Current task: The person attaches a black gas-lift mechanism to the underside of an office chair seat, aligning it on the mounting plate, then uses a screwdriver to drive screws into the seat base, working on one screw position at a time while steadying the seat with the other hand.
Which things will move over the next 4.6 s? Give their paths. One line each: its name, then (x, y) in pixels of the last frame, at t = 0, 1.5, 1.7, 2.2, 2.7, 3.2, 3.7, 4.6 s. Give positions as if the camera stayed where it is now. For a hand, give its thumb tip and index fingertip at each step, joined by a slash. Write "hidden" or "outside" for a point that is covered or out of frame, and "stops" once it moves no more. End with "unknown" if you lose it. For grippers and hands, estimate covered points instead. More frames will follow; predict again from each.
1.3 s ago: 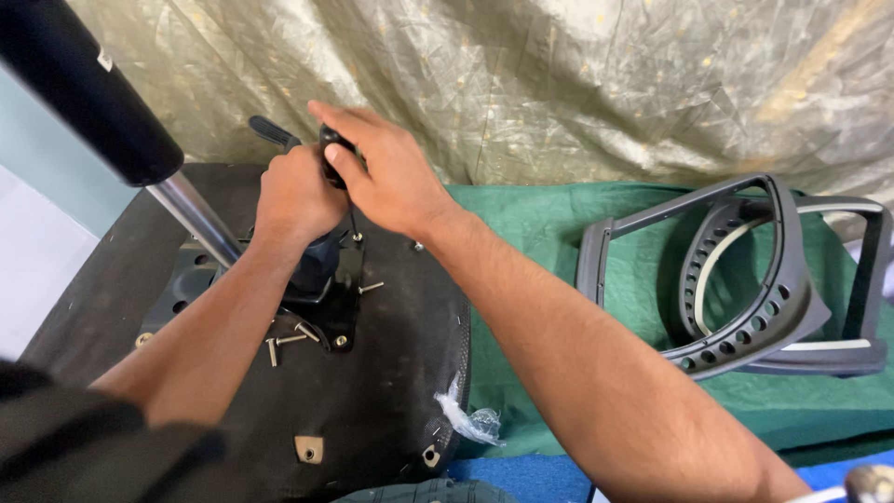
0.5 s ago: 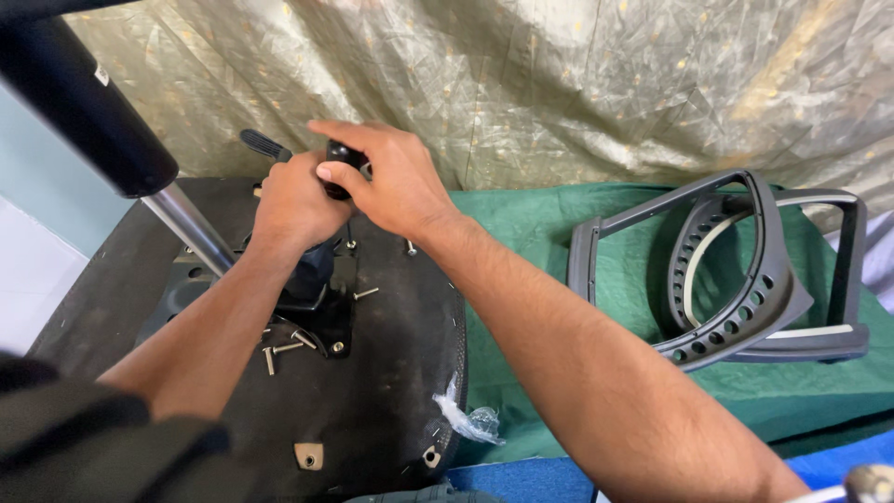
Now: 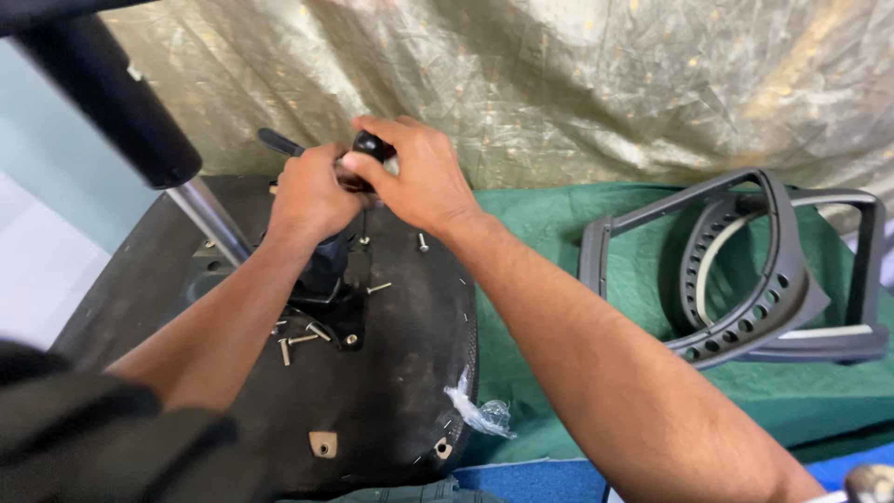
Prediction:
black-handled screwdriver: (365, 179) (357, 179) (362, 178) (356, 179) (351, 180) (366, 178) (476, 175) (475, 200)
left hand: (376, 199)/(354, 173) (360, 175)/(337, 115) (362, 182)/(331, 131) (356, 180)/(324, 128) (350, 175)/(317, 128) (371, 200)/(339, 137) (420, 244)/(425, 225) (427, 266)/(428, 231)
right hand: (349, 161)/(359, 122) (333, 139)/(310, 104) (329, 146)/(329, 115) (326, 149)/(317, 116) (328, 161)/(324, 115) (343, 156)/(357, 125) (476, 117)/(490, 119) (452, 174)/(471, 152)

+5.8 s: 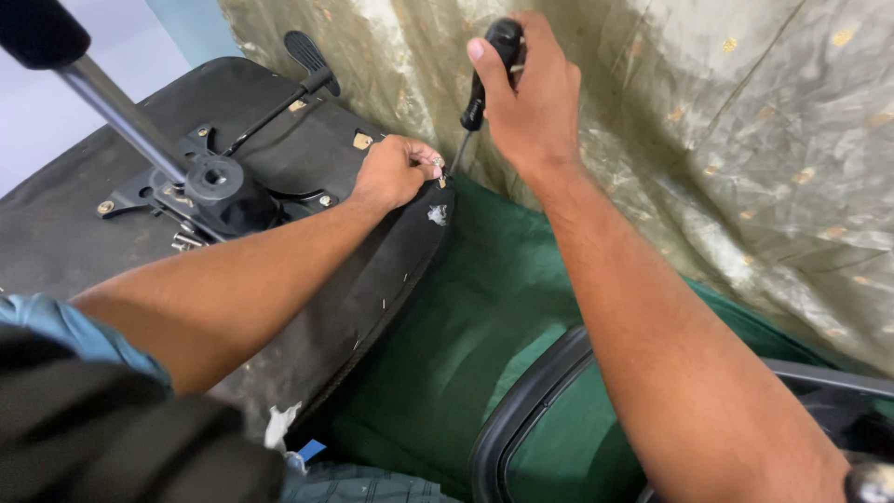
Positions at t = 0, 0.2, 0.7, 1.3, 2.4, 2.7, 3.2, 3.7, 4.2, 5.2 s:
black-handled screwdriver: (478, 98) (473, 79) (442, 69) (433, 70) (429, 65) (424, 62) stops
silver screw: (440, 170) (444, 164) (432, 165) (432, 165) (428, 159) (427, 158) (428, 157) (427, 155) (425, 155) (415, 139)
left hand: (436, 171)/(436, 162) (439, 172)/(438, 162) (425, 173)/(424, 164) (424, 173)/(424, 165) (426, 170)/(423, 164) (428, 170)/(425, 158) (427, 169)/(426, 163) (428, 170)/(428, 164) (428, 169)/(429, 161) (435, 176)/(416, 146)
right hand: (474, 41)/(498, 30) (467, 20)/(490, 26) (429, 8)/(456, 19) (423, 38)/outside (417, 18)/outside (420, 2)/outside (419, 0)/outside outside (415, 8)/outside (421, 2)/outside

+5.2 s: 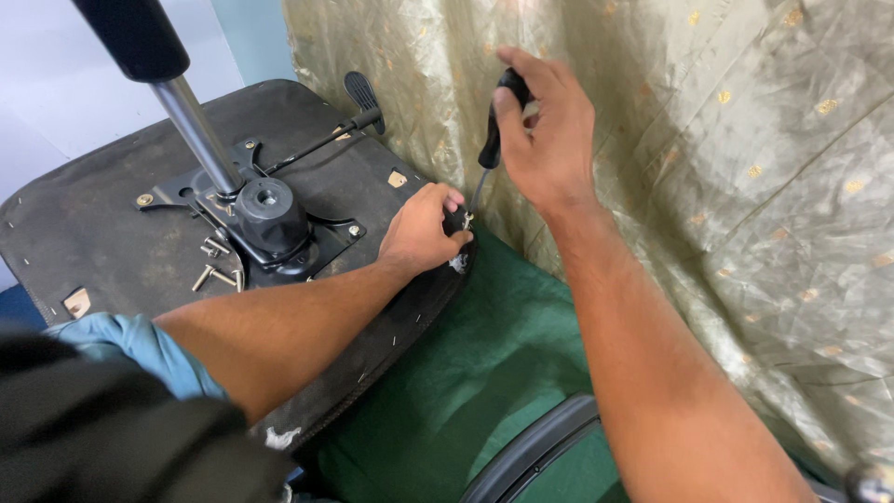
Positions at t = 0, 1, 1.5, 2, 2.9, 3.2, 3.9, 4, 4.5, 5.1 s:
left hand: (468, 238)/(458, 205) (469, 243)/(463, 203) (472, 226)/(473, 212) (480, 210)/(468, 178) (494, 169)/(480, 119) (488, 172)/(485, 127) (489, 157)/(490, 138) (487, 158)/(497, 135) (478, 161)/(478, 118) (484, 162)/(487, 121)
right hand: (505, 95)/(504, 51) (469, 94)/(482, 67) (486, 91)/(491, 55) (486, 100)/(496, 70) (487, 107)/(490, 68) (485, 107)/(484, 67) (482, 111)/(495, 71) (484, 108)/(489, 60) (488, 113)/(489, 64) (484, 115)/(493, 67)

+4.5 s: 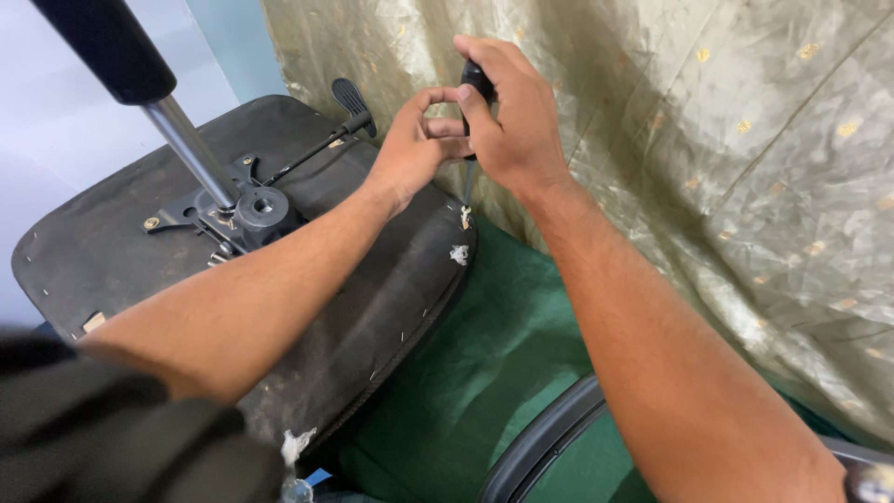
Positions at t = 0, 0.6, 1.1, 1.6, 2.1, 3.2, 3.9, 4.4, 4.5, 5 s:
left hand: (466, 143)/(462, 101) (472, 144)/(471, 102) (476, 137)/(478, 103) (477, 142)/(473, 105) (476, 138)/(471, 117) (469, 141)/(471, 102) (462, 135)/(474, 99) (476, 149)/(474, 107) (480, 147)/(476, 110) (431, 167)/(456, 106)
right hand: (466, 91)/(460, 41) (464, 94)/(466, 44) (458, 88)/(466, 39) (462, 91)/(465, 54) (461, 92)/(462, 55) (466, 93)/(465, 43) (473, 97)/(465, 48) (464, 97)/(464, 57) (457, 100)/(462, 58) (462, 104)/(490, 49)

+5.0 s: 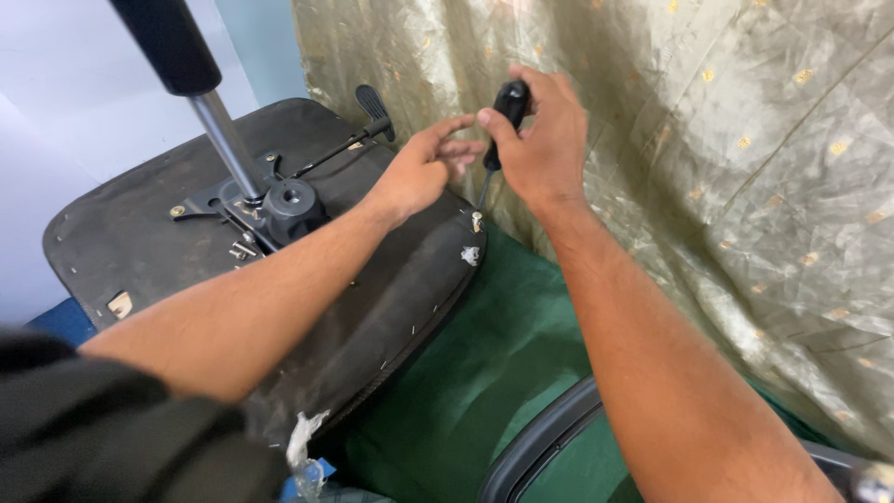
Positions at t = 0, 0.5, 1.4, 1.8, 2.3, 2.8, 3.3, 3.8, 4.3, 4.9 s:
black-handled screwdriver: (497, 144) (440, 193) (416, 259) (389, 281) (401, 305) (439, 276) (452, 204) (480, 144) (473, 98) (435, 101)
silver screw: hidden (209, 285) (197, 289) (193, 290) (173, 286) (278, 289) (366, 259) (406, 206) (418, 168) (418, 172)
left hand: (447, 171)/(472, 118) (412, 239)/(427, 224) (231, 266)/(224, 246) (227, 284)/(221, 272) (213, 280)/(223, 269) (298, 274)/(313, 263) (369, 246)/(371, 237) (398, 203)/(402, 192) (407, 179)/(409, 161) (406, 173)/(411, 163)
right hand: (483, 114)/(511, 67) (432, 157)/(452, 121) (396, 236)/(405, 237) (359, 248)/(379, 259) (375, 274)/(389, 283) (412, 264)/(432, 259) (440, 189)/(469, 176) (473, 119)/(499, 102) (463, 82)/(493, 41) (423, 100)/(433, 38)

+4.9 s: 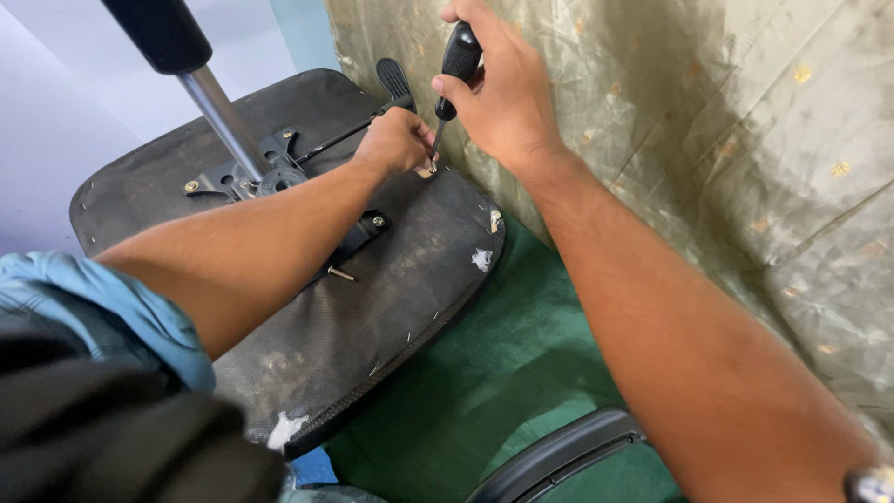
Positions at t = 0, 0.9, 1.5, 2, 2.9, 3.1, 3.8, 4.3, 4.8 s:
black-handled screwdriver: (451, 89) (450, 96) (433, 100) (401, 88) (411, 82) (424, 79) (423, 86) stops
silver screw: (432, 166) (430, 162) (433, 158) (388, 158) (375, 154) (396, 155) (389, 160) stops
left hand: (425, 162)/(432, 150) (424, 159)/(429, 150) (411, 148)/(440, 123) (438, 140)/(446, 140) (426, 119)/(422, 113) (428, 119)/(428, 109) (423, 113)/(426, 79) (429, 117)/(427, 85) (426, 118)/(421, 89)
right hand: (439, 87)/(452, 13) (443, 96)/(456, 24) (435, 96)/(430, 34) (400, 76)/outside (383, 24)/outside (410, 36)/(415, 0) (413, 31)/outside (403, 35)/outside (401, 42)/(394, 3)

